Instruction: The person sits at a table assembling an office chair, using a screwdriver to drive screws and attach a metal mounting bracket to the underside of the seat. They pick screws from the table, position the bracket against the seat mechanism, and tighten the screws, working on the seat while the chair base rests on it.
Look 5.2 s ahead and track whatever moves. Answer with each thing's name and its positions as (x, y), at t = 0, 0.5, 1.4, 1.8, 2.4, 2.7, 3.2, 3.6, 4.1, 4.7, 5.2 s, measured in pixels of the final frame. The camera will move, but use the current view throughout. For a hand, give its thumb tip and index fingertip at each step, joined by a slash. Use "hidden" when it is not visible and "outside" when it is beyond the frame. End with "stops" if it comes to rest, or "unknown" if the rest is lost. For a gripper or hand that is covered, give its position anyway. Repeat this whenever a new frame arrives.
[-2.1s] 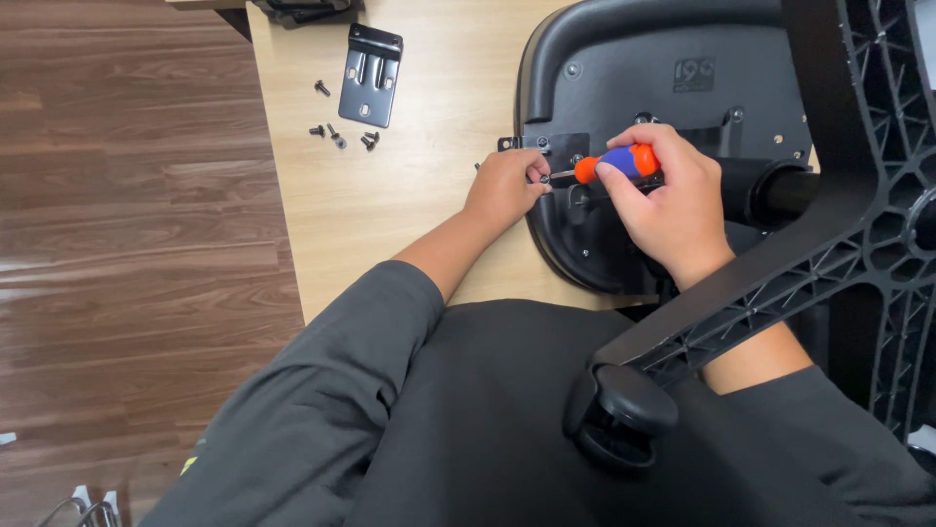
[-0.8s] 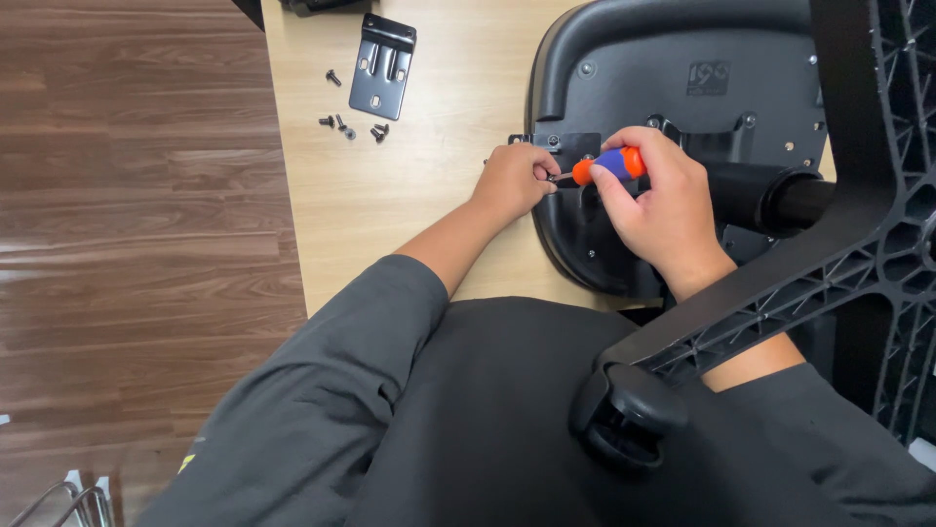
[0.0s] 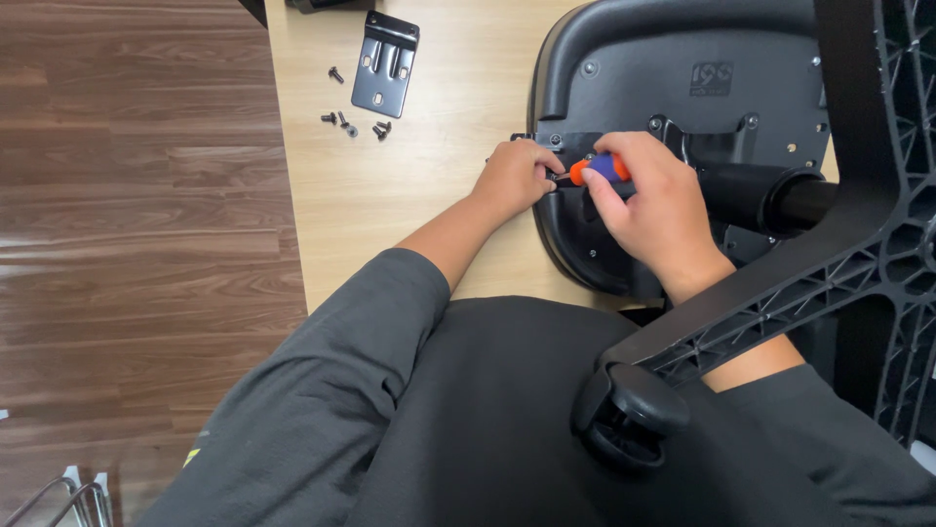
orange and blue screwdriver: (597, 170) (581, 169) (562, 179) (560, 178) (576, 167) (579, 168) (578, 169) (580, 168) (579, 165) stops
left hand: (551, 189)/(558, 170) (546, 184)/(555, 170) (544, 184)/(548, 172) (547, 184)/(551, 170) (546, 188)/(551, 172) (546, 189)/(550, 172) (545, 190)/(550, 172) (555, 177)/(572, 145) (568, 179)/(584, 151) (568, 175)/(582, 157) (570, 176)/(591, 149)
right hand: (591, 174)/(603, 149) (562, 171)/(580, 150) (551, 192)/(550, 164) (549, 187)/(549, 163) (559, 170)/(573, 147) (565, 156)/(583, 147) (571, 171)/(580, 145) (574, 167)/(584, 146) (575, 175)/(576, 147) (569, 171)/(585, 145) (567, 171)/(589, 142)

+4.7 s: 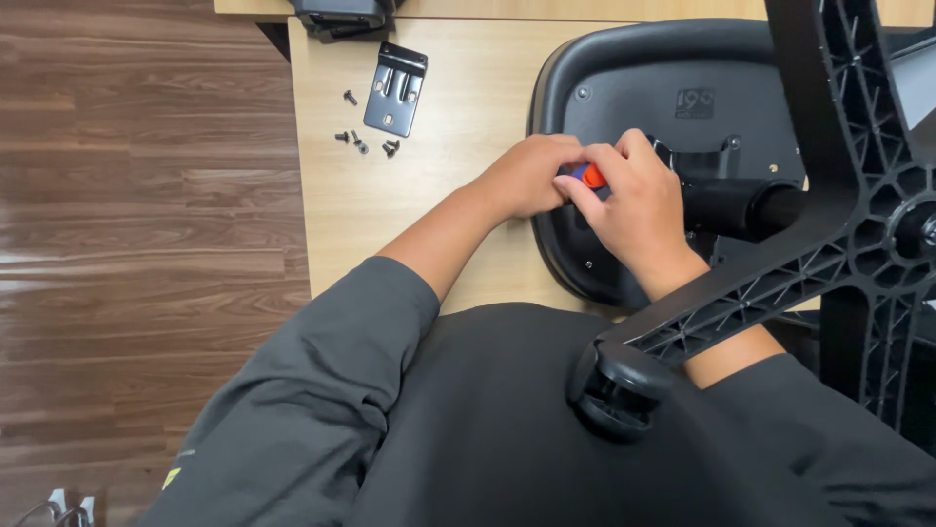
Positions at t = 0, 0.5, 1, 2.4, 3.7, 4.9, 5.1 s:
left hand: (568, 189)/(582, 173) (570, 190)/(590, 165) (566, 192)/(596, 168) (562, 193)/(583, 169) (567, 198)/(581, 175) (529, 174)/(551, 166) (522, 178)/(539, 169)

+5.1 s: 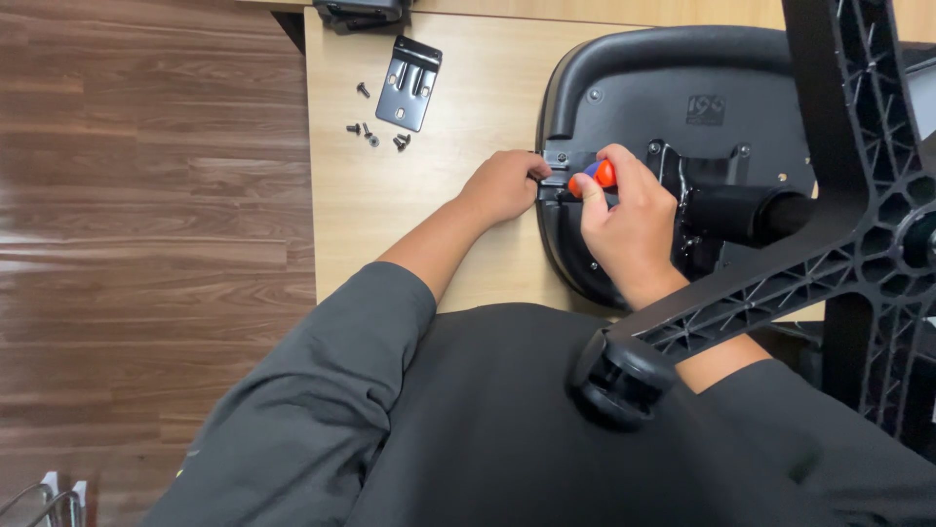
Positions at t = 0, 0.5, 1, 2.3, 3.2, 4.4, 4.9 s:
orange and blue screwdriver: (592, 177) (589, 178) (595, 178) (604, 172) (580, 194) stops
black metal mounting bracket: (408, 85) (408, 85) (408, 85) (415, 65) (524, 79) (548, 99) (548, 97)
small black screw: (352, 129) (352, 129) (352, 129) (352, 129) (352, 129) hidden (326, 108)
small black screw: (367, 130) (367, 130) (367, 130) (367, 130) (367, 130) hidden (330, 104)
left hand: (530, 183)/(546, 175) (523, 203)/(538, 184) (455, 172)/(465, 156) (422, 103)/(392, 73) (503, 95)/(493, 97) (368, 132)/(362, 126) (319, 92)/(332, 93)
right hand: (584, 176)/(602, 155) (574, 186)/(593, 161) (580, 177)/(599, 157) (616, 160)/(629, 146) (565, 125)/(554, 127) (565, 142)/(565, 147) (567, 140)/(565, 145)

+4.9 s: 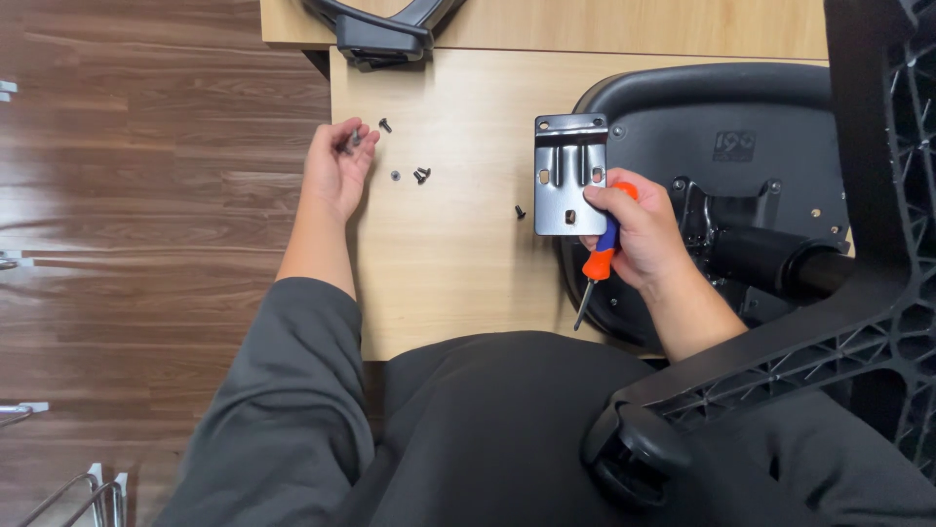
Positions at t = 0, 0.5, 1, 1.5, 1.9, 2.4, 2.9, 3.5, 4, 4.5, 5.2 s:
small black screw: (351, 143) (368, 153) (385, 163) hidden hidden hidden (411, 180) hidden hidden hidden hidden
small black screw: (395, 176) (395, 176) (373, 148) (383, 142) (382, 141) (403, 126) stops
small black screw: (420, 177) (420, 177) (420, 177) (420, 177) (420, 177) (420, 177) (420, 177) (420, 177) (420, 177) (413, 170) (416, 119)
small black screw: (519, 212) (519, 212) (519, 212) (519, 212) (519, 212) (519, 212) (519, 212) (519, 212) (474, 194) (454, 156) (454, 156)
left hand: (345, 124)/(357, 124) (375, 158)/(383, 158) (362, 130)/(388, 129) (371, 127)/(398, 130) (391, 138)/(374, 135) (402, 163)/(377, 162) (395, 153)/(411, 161) (501, 212)/(497, 194) (481, 202)/(473, 192) (425, 169)/(413, 164) (404, 118)/(412, 120)

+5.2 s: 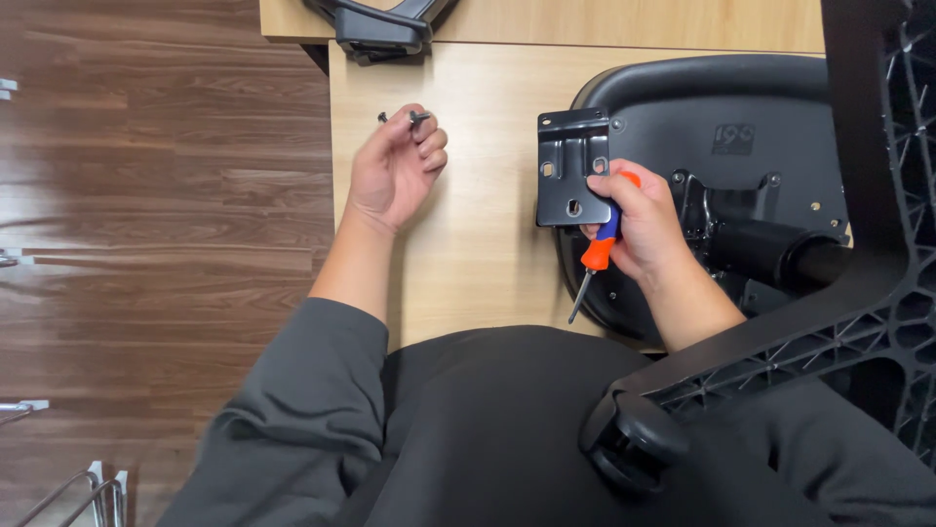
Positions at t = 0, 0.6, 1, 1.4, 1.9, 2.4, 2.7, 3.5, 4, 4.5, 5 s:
orange and blue screwdriver: (603, 239) (613, 238) (630, 257) (692, 302) (860, 374) outside outside (890, 284) (885, 268) (872, 273) (861, 272)
black metal mounting bracket: (573, 168) (581, 163) (589, 186) (644, 246) (828, 333) (917, 337) (913, 331) (834, 236) (869, 229) (851, 233) (834, 234)
small black screw: (418, 119) (399, 160) hidden hidden hidden hidden hidden hidden hidden hidden hidden
left hand: (406, 117)/(414, 119) (390, 130)/(410, 135) (523, 174)/(550, 195) (623, 247)/(617, 270) (813, 321)/(798, 331) (910, 336)/(898, 333) (896, 311)/(867, 327) (804, 230)/(784, 237) (879, 232)/(867, 227) (841, 247)/(852, 222) (832, 254)/(841, 209)
right hand: (596, 179)/(597, 182) (604, 178)/(604, 181) (615, 196)/(612, 199) (673, 254)/(664, 253) (857, 330)/(841, 319) outside/(931, 322) outside (871, 245)/(872, 248) (880, 221)/(862, 233) (856, 246)/(843, 213) (840, 243)/(823, 227)

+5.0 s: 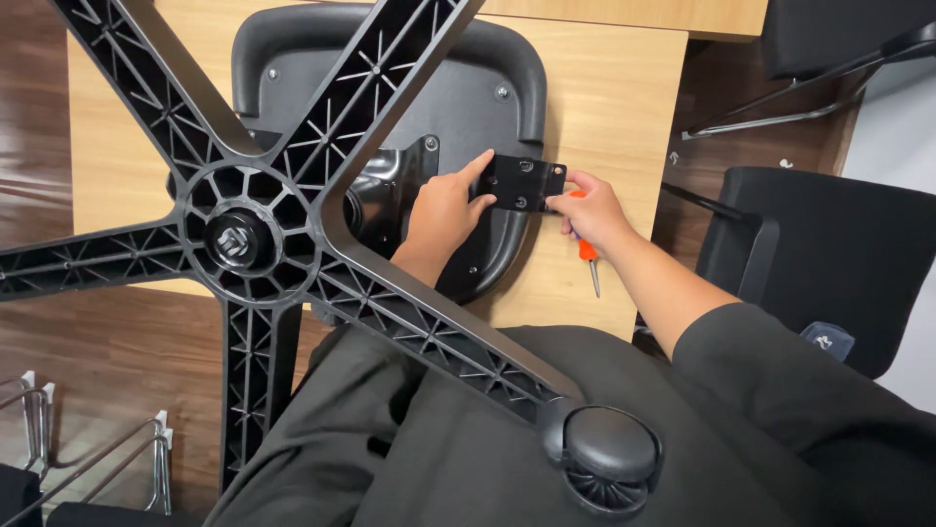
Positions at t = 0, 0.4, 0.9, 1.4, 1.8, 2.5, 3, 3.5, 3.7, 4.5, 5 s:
orange and blue screwdriver: (586, 240) (573, 195) (552, 214) (549, 216) (550, 214) (547, 215) (549, 215) (550, 207) (553, 204) (548, 208) (546, 209)
left hand: (494, 203)/(488, 149) (494, 202)/(488, 147) (463, 177)/(472, 168) (460, 107)/(462, 101) (407, 128)/(402, 131) (405, 124)/(402, 126) (491, 147)/(500, 129) (501, 170)/(488, 154) (487, 174)/(476, 164) (500, 196)/(492, 183) (494, 189)/(490, 156)
right hand: (550, 201)/(549, 183) (544, 185)/(559, 155) (505, 210)/(501, 167) (504, 212)/(499, 170) (504, 211)/(500, 167) (503, 212)/(500, 169) (506, 213)/(503, 171) (512, 207)/(509, 173) (515, 204)/(512, 175) (507, 210)/(511, 161) (502, 215)/(512, 155)

